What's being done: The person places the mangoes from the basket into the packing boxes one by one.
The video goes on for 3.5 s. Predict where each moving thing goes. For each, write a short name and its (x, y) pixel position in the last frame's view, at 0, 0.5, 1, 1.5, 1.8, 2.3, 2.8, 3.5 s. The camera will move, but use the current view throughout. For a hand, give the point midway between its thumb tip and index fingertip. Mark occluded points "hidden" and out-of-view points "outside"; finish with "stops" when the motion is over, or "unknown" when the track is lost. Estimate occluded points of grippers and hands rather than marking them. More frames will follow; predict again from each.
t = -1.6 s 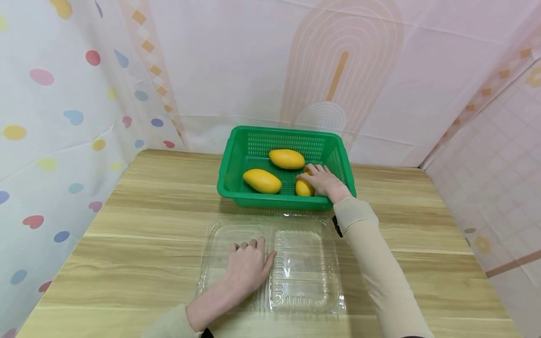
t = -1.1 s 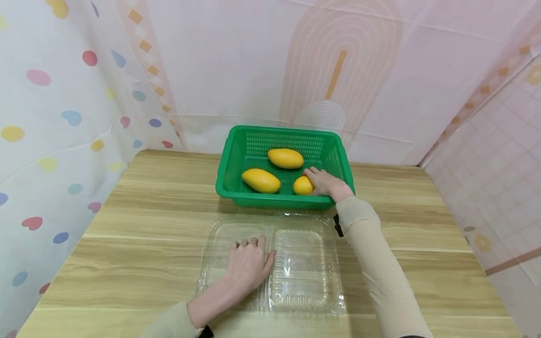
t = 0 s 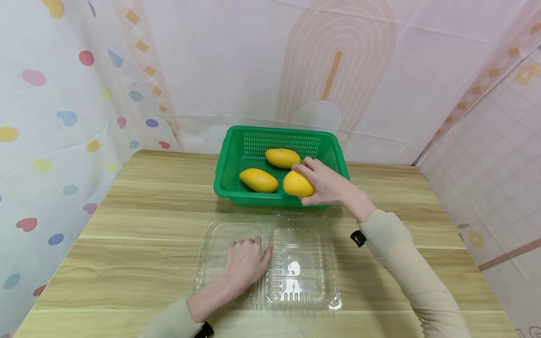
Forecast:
yellow mango: (300, 183) (299, 233) (304, 253) (307, 251) (308, 251) stops
right hand: (284, 184) (282, 234) (290, 255) (293, 252) (294, 251) (294, 245) (282, 217) (261, 181)

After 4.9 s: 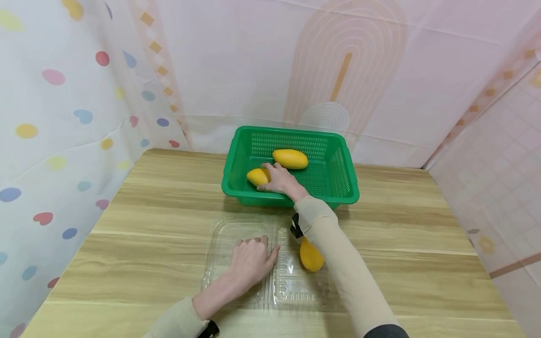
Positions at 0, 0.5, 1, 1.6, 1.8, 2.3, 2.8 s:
yellow mango: (265, 178) (263, 179) (263, 181) (265, 182) (265, 177) (268, 169) (276, 172)
right hand: (247, 176) (247, 177) (248, 179) (249, 180) (249, 176) (252, 168) (262, 172)

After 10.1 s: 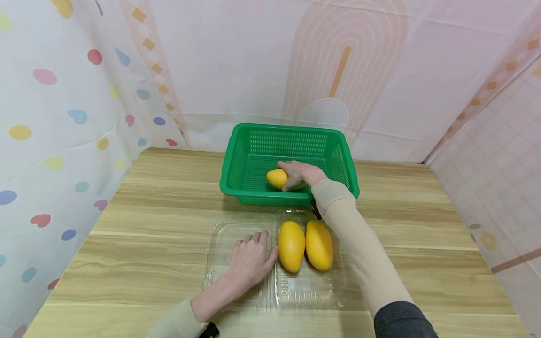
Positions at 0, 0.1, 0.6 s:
yellow mango: (283, 178) (284, 177) (287, 166)
right hand: (267, 180) (268, 179) (271, 168)

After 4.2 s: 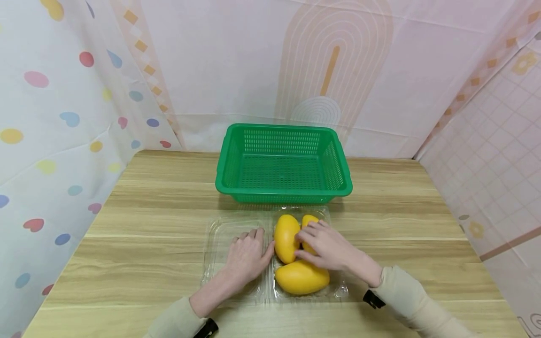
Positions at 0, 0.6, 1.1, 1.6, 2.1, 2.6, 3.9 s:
clear plastic clamshell box: (272, 256) (272, 256) (272, 256) (271, 258) (270, 255) (270, 253) (299, 248)
left hand: (256, 237) (249, 231) (208, 225) (196, 241) (188, 231) (193, 220) (256, 219)
right hand: (283, 247) (311, 216) (314, 223) (314, 224) (315, 223) (315, 223) (315, 216)

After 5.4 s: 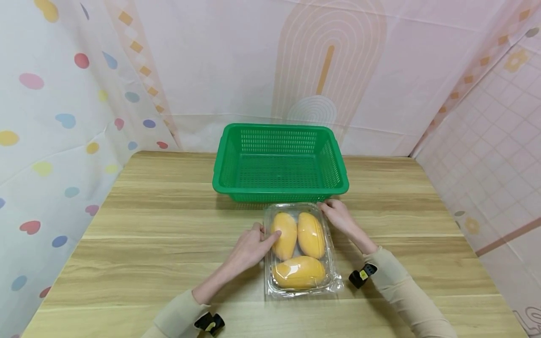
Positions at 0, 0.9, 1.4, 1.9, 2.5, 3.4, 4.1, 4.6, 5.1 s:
right hand: (308, 207) (309, 207) (307, 204) (305, 196) (309, 207) (319, 250) (321, 279) stops

